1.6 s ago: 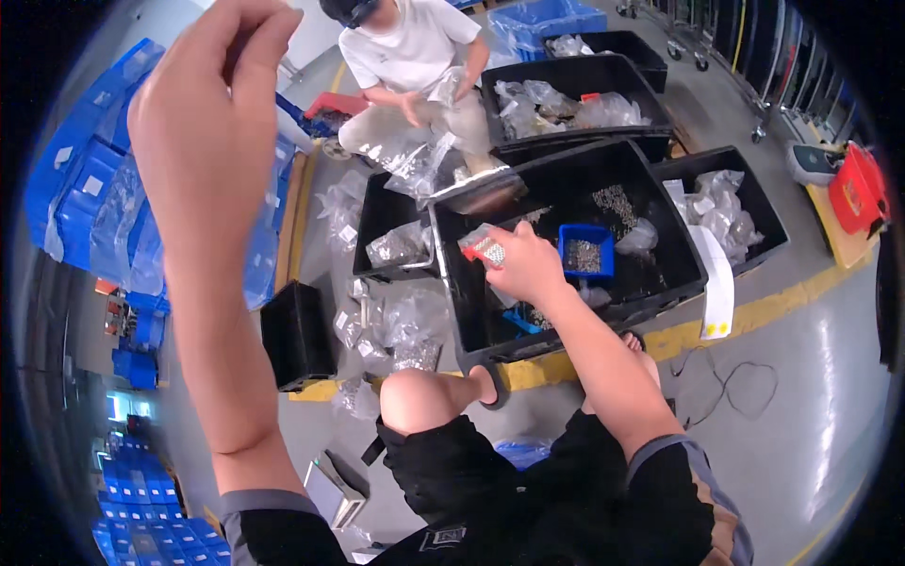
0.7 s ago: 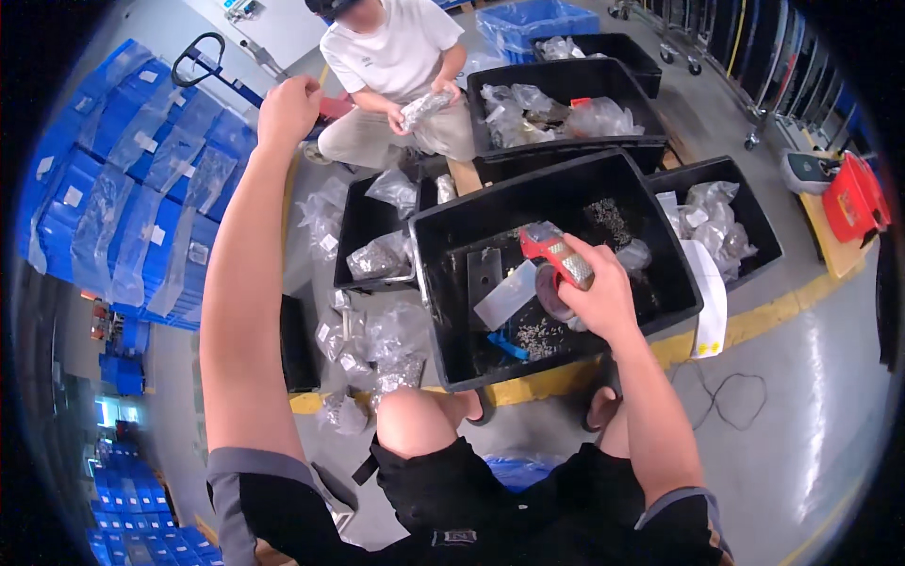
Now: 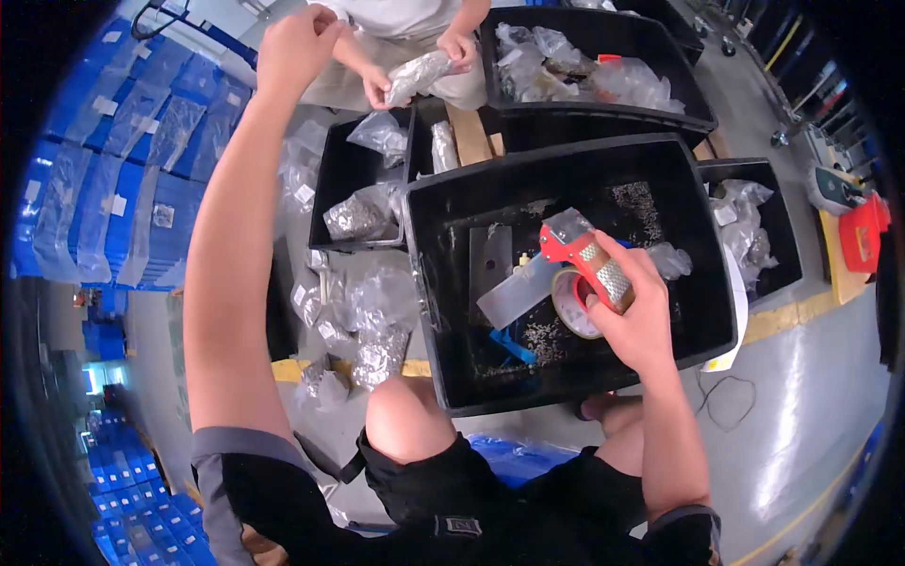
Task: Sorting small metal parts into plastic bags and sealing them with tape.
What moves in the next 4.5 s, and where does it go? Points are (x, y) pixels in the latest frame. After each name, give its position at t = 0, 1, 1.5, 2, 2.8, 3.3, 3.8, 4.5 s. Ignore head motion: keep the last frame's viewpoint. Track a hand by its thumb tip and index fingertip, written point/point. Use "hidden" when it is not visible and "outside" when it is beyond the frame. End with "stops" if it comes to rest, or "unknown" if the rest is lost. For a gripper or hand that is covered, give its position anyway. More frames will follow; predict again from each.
red tape dispenser with yellowish tape roll: (584, 272) (582, 238) (585, 241) (577, 240) (583, 263) (737, 273) (788, 384) (679, 432)
larger knotted plastic bag of metal parts: (670, 262) (670, 262) (670, 262) (670, 262) (670, 262) (670, 262) (670, 262) (636, 205)
left hand: (342, 23)/(330, 18) (375, 47)/(365, 37) (403, 52)/(398, 49) (426, 73)/(420, 72) (362, 274)/(361, 261) (490, 353)/(492, 343) (516, 344)/(516, 332) (635, 191)/(639, 194)
right hand: (603, 301)/(603, 237) (603, 267)/(598, 207) (603, 271)/(600, 209) (595, 270)/(592, 208) (601, 292)/(608, 220) (747, 302)/(750, 259) (786, 414)/(795, 371) (682, 445)/(681, 428)

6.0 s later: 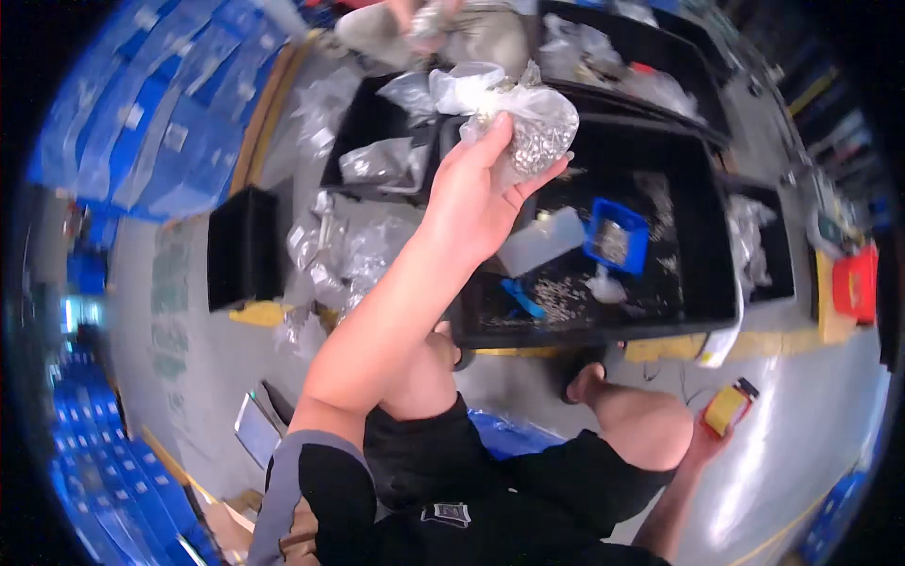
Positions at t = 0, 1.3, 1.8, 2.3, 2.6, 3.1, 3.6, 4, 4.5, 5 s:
red tape dispenser with yellowish tape roll: (730, 408) (725, 241) (729, 242) (748, 305) (782, 366) (793, 396) (788, 380) (781, 373) (782, 379) (785, 344)
larger knotted plastic bag of metal parts: (520, 120) (398, 162) (409, 156) hidden hidden hidden hidden hidden hidden (405, 157)
small bag of metal pins with long twisted top: (607, 289) (607, 289) (607, 289) (607, 289) (607, 289) (607, 289) (607, 289) (607, 289) (607, 289) (632, 245)
small blue bin of metal parts: (617, 238) (617, 238) (617, 238) (617, 238) (617, 238) (610, 218) (529, 178) (600, 183) (607, 188) (607, 188)
left hand: (501, 116)/(529, 107) (389, 165)/(391, 162) (393, 163)/(380, 165) (389, 212)/(392, 197) (593, 251)/(626, 194) (580, 245)/(612, 175) (517, 215)/(508, 132) (582, 215)/(587, 146) (596, 287)/(592, 256) (627, 253)/(618, 242)
right hand: (730, 425)/(734, 402) (729, 266)/(701, 233) (732, 262)/(703, 231) (748, 297)/(736, 271) (782, 362)/(778, 336) (792, 385)/(797, 364) (793, 372)/(787, 351) (789, 367)/(777, 347) (793, 372)/(793, 346) (787, 338)/(779, 298)

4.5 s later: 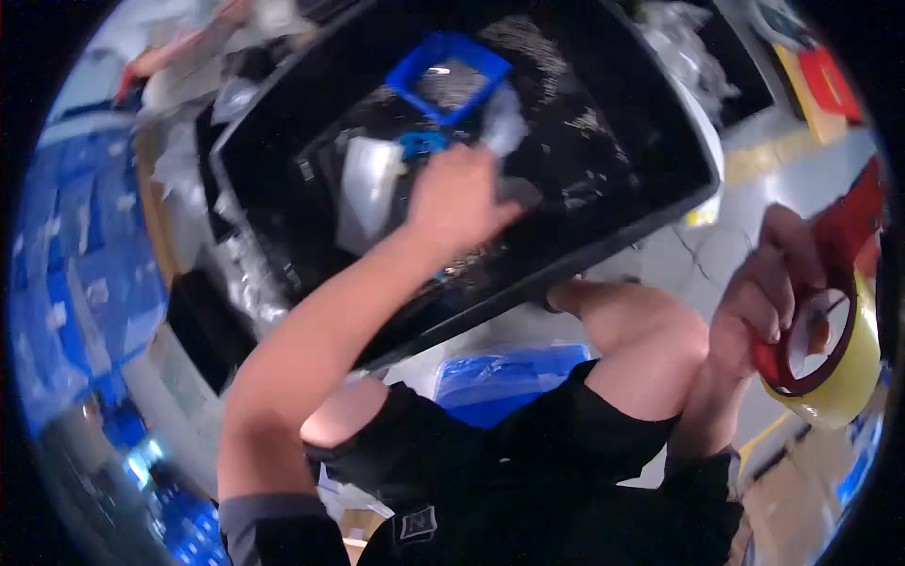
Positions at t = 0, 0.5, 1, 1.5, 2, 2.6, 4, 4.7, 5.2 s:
red tape dispenser with yellowish tape roll: (824, 318) (823, 252) (643, 135) (586, 123) (621, 154) (624, 154) (630, 154) (633, 153) (641, 149)
small bag of metal pins with long twisted top: (506, 158) (527, 133) (299, 107) (219, 211) (212, 264) (214, 272) (217, 270) (225, 260) (221, 280)
left hand: (518, 200)/(495, 164) (522, 150)/(503, 141) (310, 140)/(319, 109) (210, 256)/(210, 183) (220, 307)/(191, 223) (221, 304)/(188, 237) (220, 278)/(203, 241) (220, 261)/(208, 222) (223, 280)/(203, 241)
right hand: (839, 302)/(838, 261) (825, 241)/(798, 167) (677, 166)/(595, 53) (631, 159)/(558, 97) (671, 195)/(588, 98) (677, 185)/(592, 100) (680, 192)/(604, 103) (679, 191)/(602, 97) (690, 192)/(601, 90)

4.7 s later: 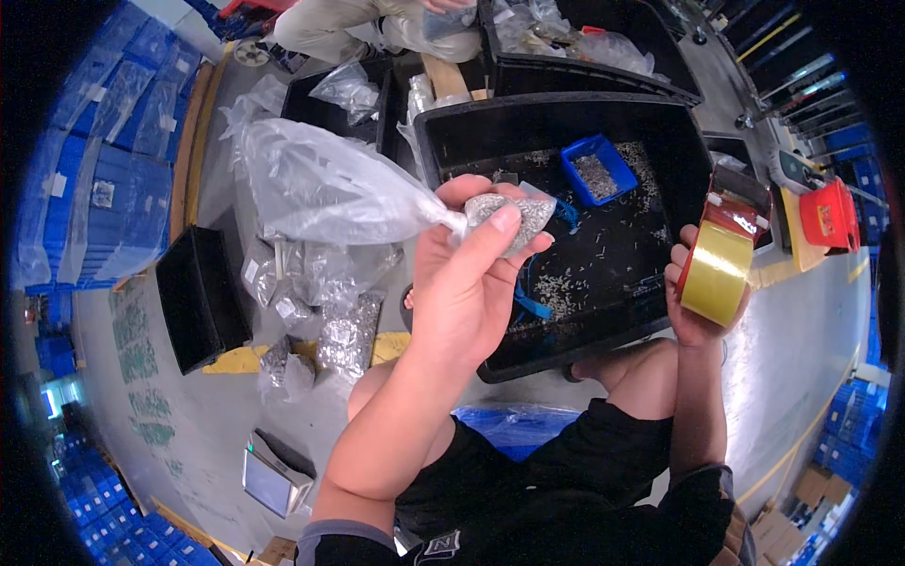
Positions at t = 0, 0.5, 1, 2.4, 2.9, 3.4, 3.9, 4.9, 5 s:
small bag of metal pins with long twisted top: (464, 221) (476, 236) (486, 216) (372, 97) (345, 105) (360, 108) (369, 100) (394, 98) (391, 88)
left hand: (501, 218)/(483, 177) (526, 235)/(502, 191) (489, 210)/(511, 166) (372, 75)/(389, 61) (342, 81)/(367, 70) (364, 84)/(384, 69) (376, 87)/(394, 58) (385, 92)/(411, 71) (392, 87)/(420, 67)

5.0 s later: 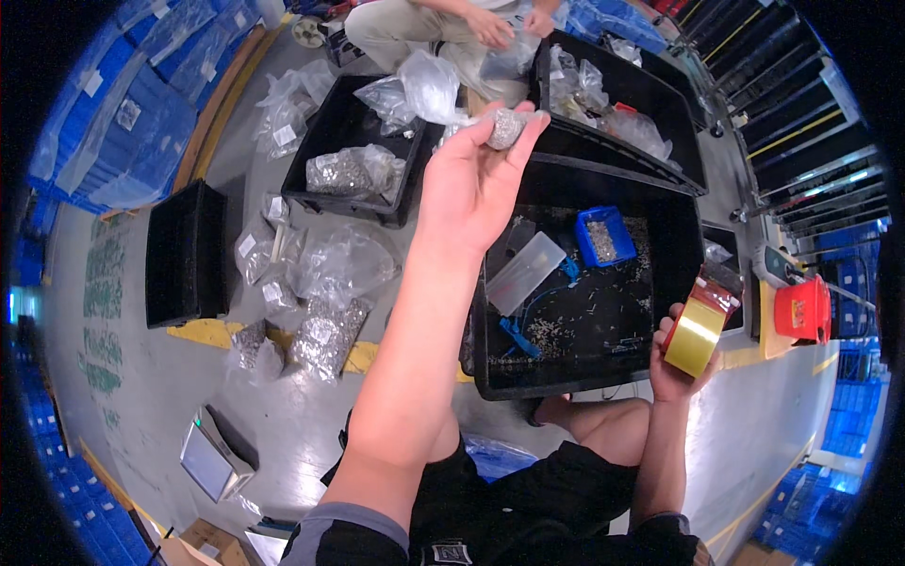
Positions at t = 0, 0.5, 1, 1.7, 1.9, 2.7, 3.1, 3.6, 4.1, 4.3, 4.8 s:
small bag of metal pins with long twisted top: (472, 119) (423, 154) (390, 165) (409, 152) (415, 152) (425, 137) (431, 127) (433, 126) (428, 128) (426, 130) (442, 120)
left hand: (475, 118)/(501, 109) (427, 133)/(447, 130) (399, 142)/(421, 146) (410, 133)/(434, 134) (417, 133)/(437, 132) (430, 127)/(450, 125) (422, 119)/(454, 117) (423, 118)/(458, 120) (427, 118)/(454, 120) (432, 119)/(455, 121) (437, 115)/(462, 114)

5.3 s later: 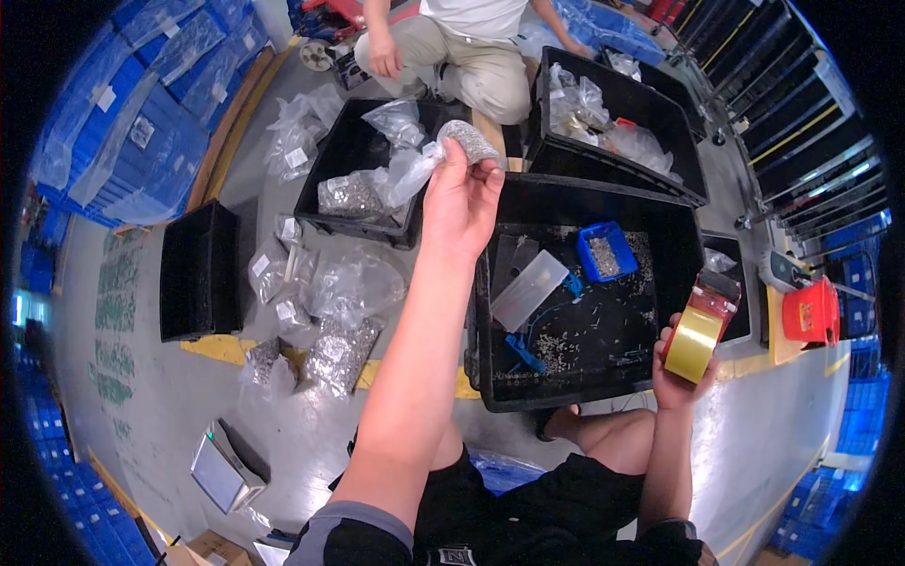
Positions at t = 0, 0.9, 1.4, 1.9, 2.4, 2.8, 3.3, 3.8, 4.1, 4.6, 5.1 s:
red tape dispenser with yellowish tape roll: (699, 331) (699, 331) (697, 330) (705, 328) (697, 316) (687, 323) (734, 385) (749, 401) (748, 399) (660, 429) (630, 438)
small bag of metal pins with long twisted top: (443, 150) (450, 156) (451, 158) (312, 229) (309, 284) hidden hidden hidden hidden hidden hidden
translucent rectangular plastic case: (529, 290) (529, 290) (529, 290) (529, 290) (529, 290) (529, 290) (530, 278) (526, 234) (526, 273) (514, 283) (511, 266)
left hand: (444, 140)/(469, 141) (470, 144)/(481, 140) (485, 155)/(472, 125) (338, 223)/(332, 218) (327, 280)/(321, 278) (331, 344)/(322, 335) (536, 303)/(519, 250) (559, 253)/(532, 221) (557, 264)/(530, 251) (536, 279)/(517, 249) (536, 257)/(507, 233)
right hand: (712, 353)/(688, 312) (713, 352)/(688, 311) (710, 351)/(686, 308) (715, 343)/(698, 293) (703, 316)/(683, 294) (703, 331)/(681, 304) (738, 381)/(730, 376) (751, 400)/(745, 386) (753, 414)/(746, 380) (658, 440)/(658, 423) (627, 440)/(627, 441)

